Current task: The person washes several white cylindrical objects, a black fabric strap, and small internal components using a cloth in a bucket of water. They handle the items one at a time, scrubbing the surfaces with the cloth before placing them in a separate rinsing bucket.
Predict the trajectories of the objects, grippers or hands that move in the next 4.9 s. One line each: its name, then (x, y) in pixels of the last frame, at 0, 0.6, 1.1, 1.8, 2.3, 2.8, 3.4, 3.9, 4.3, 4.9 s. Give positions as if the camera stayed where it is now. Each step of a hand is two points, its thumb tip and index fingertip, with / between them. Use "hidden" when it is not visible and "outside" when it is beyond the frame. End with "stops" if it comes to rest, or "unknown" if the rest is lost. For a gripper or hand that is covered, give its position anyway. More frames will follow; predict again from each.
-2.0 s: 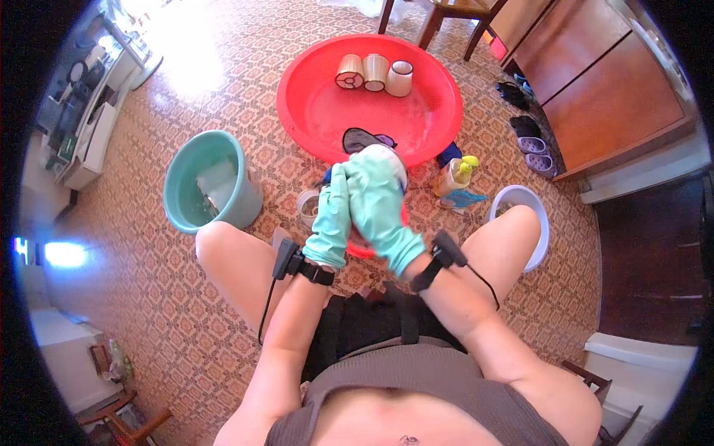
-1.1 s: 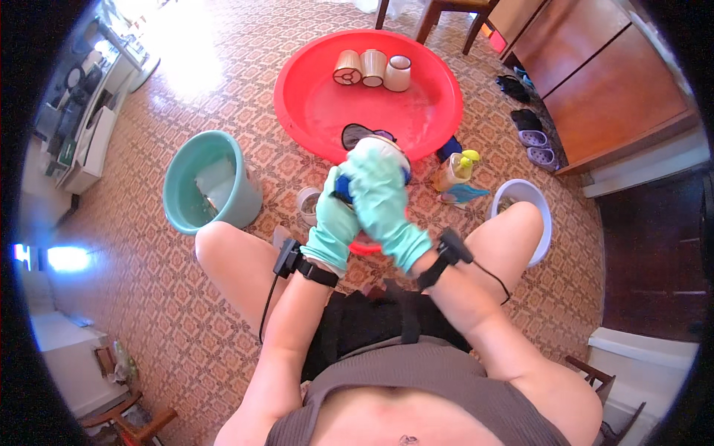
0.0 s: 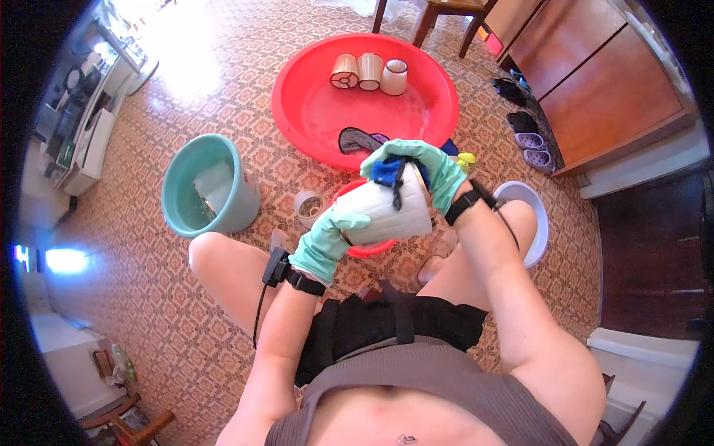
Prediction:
white ribbed lampshade with gold trim: (385, 210) (349, 168) (335, 162) (348, 172) (354, 177) (355, 179) (348, 185) (359, 182) (356, 188) (342, 181)
blue and black cleaning cloth: (390, 174) (366, 189) (350, 147) (365, 150) (374, 159) (376, 159) (374, 169) (400, 172) (373, 161) (352, 181)
left hand: (363, 218)/(376, 187) (363, 186)/(359, 173) (319, 168)/(346, 157) (319, 169)/(344, 162) (322, 173)/(350, 166) (333, 168)/(357, 163) (332, 179)/(354, 170) (330, 173)/(355, 166) (335, 174)/(357, 166) (314, 177)/(339, 170)
right hand: (391, 143)/(370, 160) (377, 171)/(353, 172) (330, 174)/(351, 145) (366, 131)/(372, 122) (374, 135)/(375, 148) (377, 136)/(375, 146) (359, 159)/(377, 148) (409, 145)/(406, 143) (363, 168)/(370, 159) (341, 185)/(347, 177)

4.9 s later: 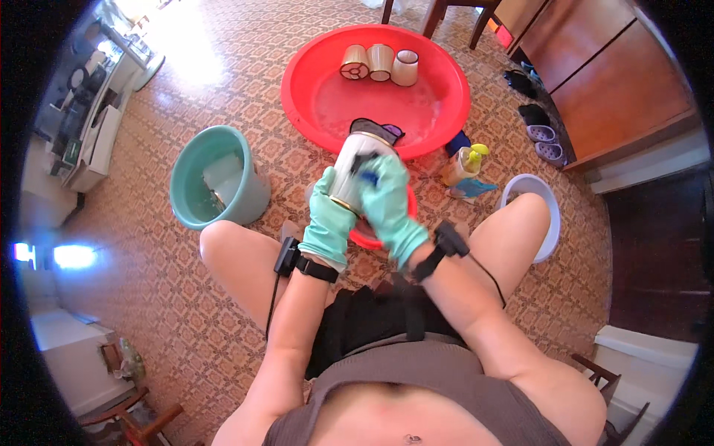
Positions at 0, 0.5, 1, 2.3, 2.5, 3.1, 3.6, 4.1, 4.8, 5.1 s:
white ribbed lampshade with gold trim: (357, 171) (366, 171) (358, 164) (357, 169) (366, 158) (360, 156) (367, 163) (360, 162) (367, 157) (350, 166)
blue and black cleaning cloth: (367, 171) (392, 145) (363, 184) (367, 160) (356, 165) (390, 136) (412, 139) (404, 138) (363, 175) (380, 137)
left hand: (328, 166)/(354, 160) (337, 164)/(365, 159) (324, 167)/(355, 159) (332, 163)/(355, 156) (328, 162)/(354, 157) (322, 156)/(348, 146) (366, 166)/(371, 150) (369, 175)/(368, 158) (338, 159)/(360, 148) (342, 164)/(358, 152)
right hand: (357, 174)/(363, 167) (382, 143)/(389, 140) (352, 190)/(359, 181) (362, 181)/(360, 159) (361, 182)/(360, 162) (390, 123)/(391, 107) (397, 128)/(406, 127) (385, 138)/(391, 136) (355, 178)/(358, 173) (365, 152)/(371, 149)

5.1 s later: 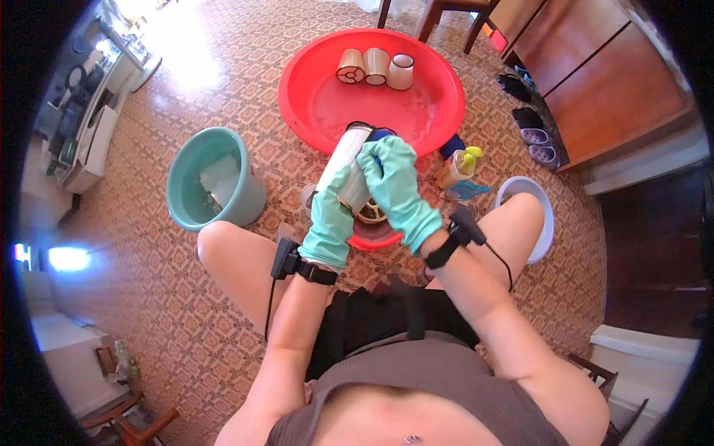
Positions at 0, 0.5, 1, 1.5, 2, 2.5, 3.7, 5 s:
blue and black cleaning cloth: (379, 138) (374, 159) (390, 148) (365, 162) (387, 135) (353, 175) (395, 142) (379, 170)
left hand: (342, 165)/(357, 153) (337, 165)/(356, 155) (332, 160)/(354, 153) (327, 167)/(349, 160) (328, 160)/(346, 152) (324, 163)/(347, 156) (366, 184)/(369, 166) (340, 177)/(352, 161)
right hand: (365, 153)/(370, 150) (363, 164)/(366, 164) (384, 140)/(386, 141) (353, 178)/(355, 180) (385, 142)/(386, 145) (339, 193)/(341, 194) (390, 145)/(392, 146) (369, 171)/(370, 170)

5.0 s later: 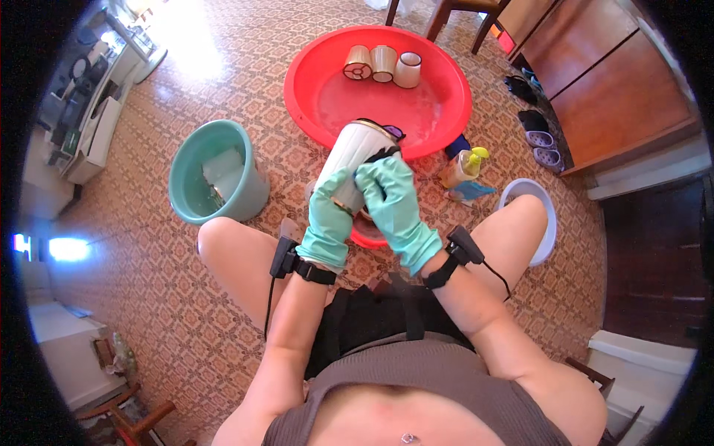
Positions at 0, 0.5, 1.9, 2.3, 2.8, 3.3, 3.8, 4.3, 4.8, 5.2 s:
blue and black cleaning cloth: (377, 167) (399, 157) (404, 156) (393, 160) (412, 166) (369, 175) (390, 151) (369, 158) (347, 167) (415, 158)
left hand: (338, 174)/(351, 159) (338, 171)/(350, 155) (327, 166)/(345, 154) (327, 164)/(345, 153) (315, 154)/(353, 147) (342, 160)/(362, 153) (343, 164)/(357, 156) (321, 153)/(351, 146) (322, 161)/(353, 158) (324, 158)/(352, 155)
right hand: (367, 168)/(368, 168) (390, 145)/(393, 148) (384, 146)/(389, 146) (381, 146)/(384, 149) (413, 129)/(409, 123) (375, 163)/(380, 161) (380, 145)/(383, 148) (368, 153)/(368, 152) (340, 193)/(341, 194) (423, 135)/(416, 134)

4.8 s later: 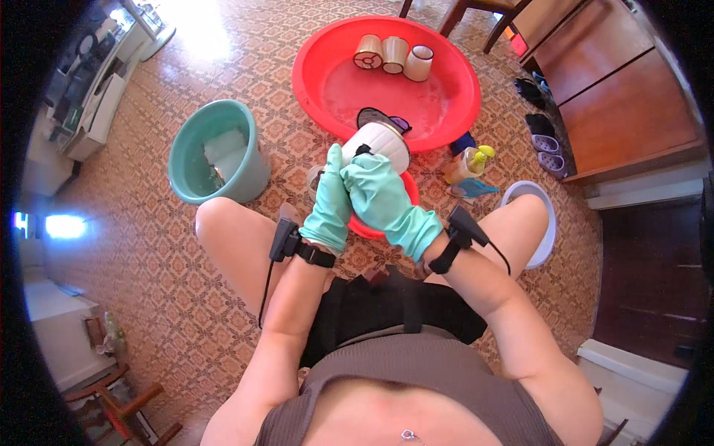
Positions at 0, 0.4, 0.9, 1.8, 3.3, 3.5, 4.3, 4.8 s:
white ribbed lampshade with gold trim: (373, 154) (374, 160) (394, 169) (377, 156) (379, 151) (381, 147) (402, 182) (381, 153)
blue and black cleaning cloth: (361, 153) (428, 150) (441, 167) (375, 158) (423, 131) (415, 134) (387, 144) (427, 135)
left hand: (334, 145)/(366, 145) (338, 142)/(365, 142) (375, 148)/(393, 146) (390, 176)/(381, 145) (338, 141)/(373, 135) (352, 137)/(380, 133) (385, 167)/(398, 163) (346, 143)/(384, 136)
right hand: (351, 179)/(352, 180) (439, 129)/(432, 127) (430, 150)/(432, 140) (373, 160)/(376, 158) (422, 132)/(423, 113) (407, 109)/(416, 93) (379, 135)/(385, 136) (395, 175)/(406, 146)

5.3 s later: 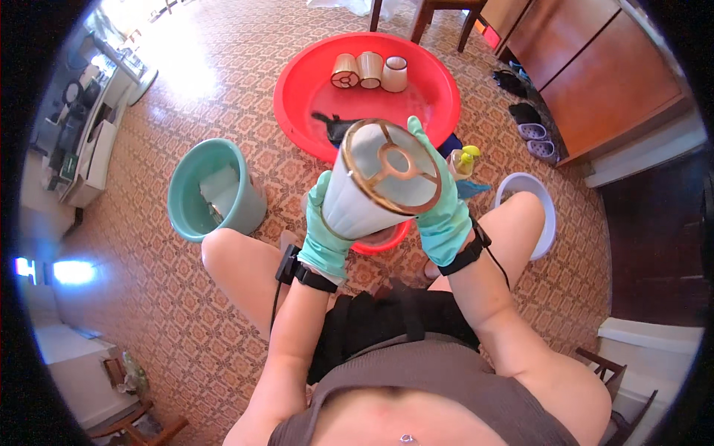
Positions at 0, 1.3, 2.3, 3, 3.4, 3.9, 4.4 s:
white ribbed lampshade with gold trim: (377, 181) (361, 182) (372, 169) (388, 182) (387, 195) (369, 202) (388, 191)
blue and black cleaning cloth: (338, 129) (405, 145) (406, 226) hidden hidden hidden hidden
left hand: (322, 172)/(360, 155) (310, 155)/(349, 139) (313, 157)/(349, 142) (335, 169)/(344, 150) (333, 157)/(332, 169) (315, 157)/(314, 182) (327, 165)/(326, 175)
right hand: (427, 134)/(395, 124) (390, 116)/(382, 126) (414, 185)/(386, 169) (378, 193)/(371, 162) (386, 190)/(364, 167) (356, 207)/(344, 184) (392, 193)/(362, 170)

